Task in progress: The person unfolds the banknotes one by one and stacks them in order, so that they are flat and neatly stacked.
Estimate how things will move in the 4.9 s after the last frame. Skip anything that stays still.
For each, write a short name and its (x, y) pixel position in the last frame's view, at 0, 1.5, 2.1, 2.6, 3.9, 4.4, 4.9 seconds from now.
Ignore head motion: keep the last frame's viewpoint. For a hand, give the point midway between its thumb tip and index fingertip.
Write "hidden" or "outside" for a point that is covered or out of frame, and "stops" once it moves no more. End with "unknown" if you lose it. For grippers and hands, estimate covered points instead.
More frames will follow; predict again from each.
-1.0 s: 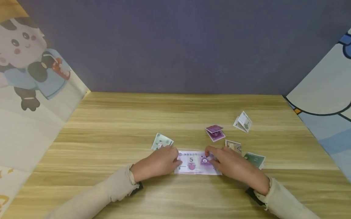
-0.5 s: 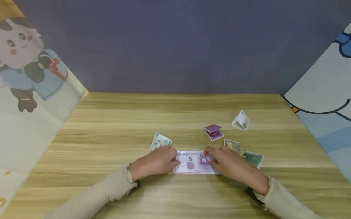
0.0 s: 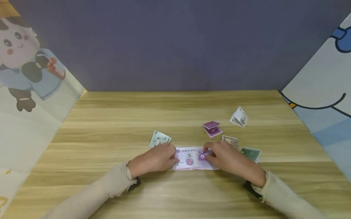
light green 2 banknote: (160, 139) (161, 142) (161, 143) (161, 143) (170, 131) (180, 135) (183, 139)
left hand: (176, 164) (156, 138) (158, 139) (156, 141) (165, 131) (172, 129) (183, 132)
right hand: (206, 156) (185, 148) (164, 133) (163, 133) (175, 127) (189, 133) (191, 137)

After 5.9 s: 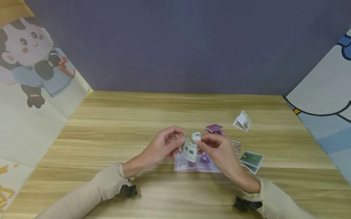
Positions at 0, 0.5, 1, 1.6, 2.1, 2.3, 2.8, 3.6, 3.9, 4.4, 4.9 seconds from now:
light green 2 banknote: (191, 147) (193, 147) (193, 144) (195, 153) (195, 158) stops
left hand: (187, 139) (180, 139) (176, 139) (179, 149) (181, 156) (182, 157) (181, 156) stops
right hand: (197, 143) (206, 143) (214, 141) (210, 156) (209, 160) (210, 161) (210, 160) (210, 160) (218, 151) (238, 140) (246, 151)

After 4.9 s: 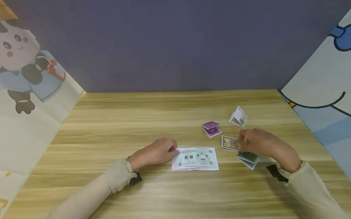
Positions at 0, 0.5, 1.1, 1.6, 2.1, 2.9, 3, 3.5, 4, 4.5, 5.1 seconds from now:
white 1 banknote: (239, 117) (239, 117) (239, 117) (238, 122) (238, 122) (227, 122) (223, 124) (196, 144) (188, 145) (188, 144) (188, 149)
left hand: (176, 156) (176, 156) (176, 155) (177, 156) (178, 154) (182, 142) (183, 141) (191, 146) (185, 147) (183, 143) (184, 147)
right hand: (243, 148) (233, 134) (246, 124) (243, 121) (243, 118) (232, 117) (227, 119) (201, 137) (201, 142) (203, 133) (193, 142)

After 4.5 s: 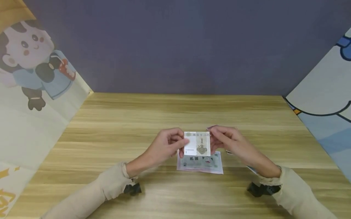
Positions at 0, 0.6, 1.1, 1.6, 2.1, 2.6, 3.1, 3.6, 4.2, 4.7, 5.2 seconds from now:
white 1 banknote: (197, 144) (197, 149) (197, 149) (200, 151) (202, 152) (200, 155) (201, 159) (201, 159) (201, 159) (203, 156) (203, 156)
left hand: (189, 144) (190, 148) (188, 147) (186, 149) (184, 152) (182, 155) (184, 158) (183, 159) stops
right hand: (209, 135) (199, 144) (209, 148) (217, 152) (221, 154) (219, 158) (219, 160) (217, 160) (216, 160) (221, 152) (226, 127)

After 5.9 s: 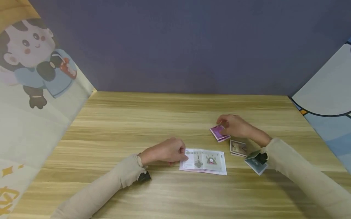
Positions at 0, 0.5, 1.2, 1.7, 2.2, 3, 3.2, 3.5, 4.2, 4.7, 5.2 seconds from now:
magenta banknote: (220, 133) (220, 138) (218, 125) (214, 129) (208, 137) (201, 140) (196, 144) (197, 151) (194, 143) (195, 142) (200, 144)
left hand: (185, 161) (186, 161) (188, 156) (194, 143) (202, 140) (194, 137) (197, 138) (200, 141) (199, 143) (195, 137) (191, 136)
right hand: (221, 129) (222, 134) (220, 118) (214, 122) (203, 128) (208, 134) (203, 139) (200, 142) (203, 141) (204, 139) (211, 139)

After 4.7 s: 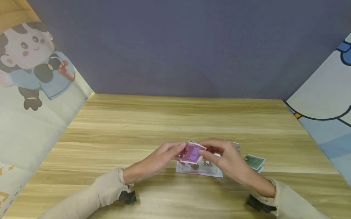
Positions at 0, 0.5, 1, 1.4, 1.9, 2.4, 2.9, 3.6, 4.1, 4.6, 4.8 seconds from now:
magenta banknote: (191, 153) (196, 156) (200, 155) (199, 158) (199, 162) stops
dark green banknote: (254, 162) (254, 162) (254, 162) (254, 162) (254, 162) (254, 162) (254, 162) (252, 166) (251, 167) (244, 161) (236, 157)
left hand: (191, 148) (187, 147) (183, 151) (183, 155) (183, 162) (182, 163) (182, 164) (182, 163) (182, 163) (183, 162) (185, 161)
right hand: (200, 151) (208, 151) (217, 150) (214, 153) (212, 158) (211, 160) (214, 160) (249, 160) (250, 163) (239, 156) (228, 152)

